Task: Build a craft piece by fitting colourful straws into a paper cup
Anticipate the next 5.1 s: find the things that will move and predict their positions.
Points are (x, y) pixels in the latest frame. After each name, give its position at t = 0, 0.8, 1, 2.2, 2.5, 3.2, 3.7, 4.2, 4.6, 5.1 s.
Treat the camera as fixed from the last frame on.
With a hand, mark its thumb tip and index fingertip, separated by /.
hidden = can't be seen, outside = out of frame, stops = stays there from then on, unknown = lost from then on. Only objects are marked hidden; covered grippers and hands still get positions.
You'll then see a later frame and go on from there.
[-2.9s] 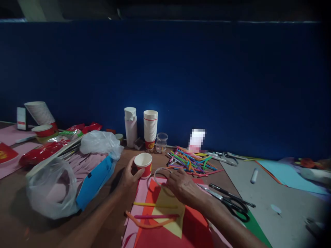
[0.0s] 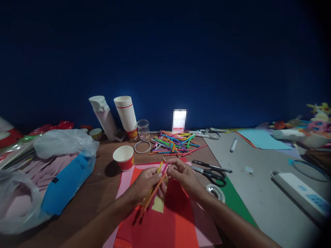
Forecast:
bunch of yellow, pink and orange straws: (154, 189) (154, 201) (154, 201) (156, 204) (158, 204) (159, 202) (161, 207) stops
left hand: (166, 172)/(165, 179) (165, 180)/(170, 185) (165, 181)/(170, 184) (169, 182)/(170, 188) (167, 180)/(171, 184) (169, 181)/(170, 185) (171, 182)/(171, 186) (170, 182)/(171, 189) (171, 182)/(173, 184) (170, 181)/(173, 185)
right hand: (169, 170)/(168, 164) (168, 175)/(165, 170) (168, 175)/(164, 170) (168, 173)/(167, 173) (171, 171)/(166, 167) (170, 176)/(167, 163) (169, 176)/(162, 168) (168, 178)/(162, 170) (169, 180)/(162, 168) (169, 181)/(161, 169)

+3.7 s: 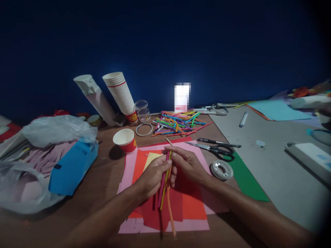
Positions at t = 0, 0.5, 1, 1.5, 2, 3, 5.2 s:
bunch of yellow, pink and orange straws: (165, 185) (163, 185) (165, 185) (164, 186) (160, 179) (162, 153) (179, 163)
left hand: (174, 161)/(175, 165) (173, 161)/(175, 167) (174, 160)/(177, 163) (173, 160)/(177, 163) (167, 153)/(169, 155) (153, 125)/(154, 126) (181, 160)/(184, 169)

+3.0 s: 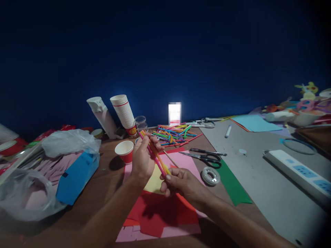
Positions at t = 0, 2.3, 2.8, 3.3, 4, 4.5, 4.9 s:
bunch of yellow, pink and orange straws: (157, 157) (172, 169) (175, 196) (166, 189) (162, 177) (160, 182) (154, 181)
left hand: (150, 135)/(150, 136) (174, 166)/(177, 175) (176, 170)/(177, 173) (161, 162)/(160, 162) (160, 156)/(161, 160) (160, 158)/(160, 159) (154, 157)/(155, 158)

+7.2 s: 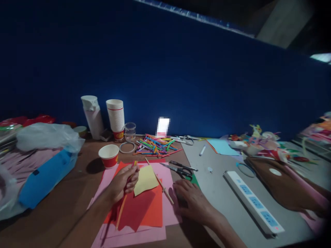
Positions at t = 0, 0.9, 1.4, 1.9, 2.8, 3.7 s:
bunch of yellow, pink and orange straws: (126, 192) (143, 192) (142, 194) (141, 189) (138, 196) (141, 197)
roll of clear tape: (176, 183) (161, 167) (157, 172) stops
left hand: (138, 165)/(137, 172) (157, 167)/(152, 175) (158, 174)/(153, 176) (153, 172)/(148, 173) (149, 169)/(144, 176) (150, 169)/(147, 175)
right hand: (181, 207)/(175, 190) (158, 171)/(160, 157) (154, 181)/(157, 164) (156, 176)/(156, 163) unknown

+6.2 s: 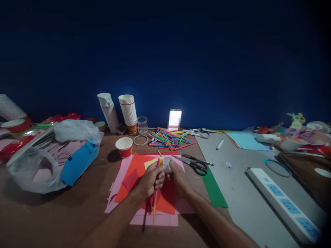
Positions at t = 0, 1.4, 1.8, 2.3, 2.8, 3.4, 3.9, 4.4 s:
bunch of yellow, pink and orange straws: (157, 187) (152, 185) (152, 186) (150, 184) (152, 185) (151, 188) (152, 187) (152, 185)
left hand: (166, 166)/(163, 169) (164, 167)/(160, 167) (163, 169)/(161, 167) (160, 170)/(159, 167) (161, 169)/(159, 169) (160, 162)/(160, 170) (162, 165)/(161, 170) (160, 161)/(160, 171)

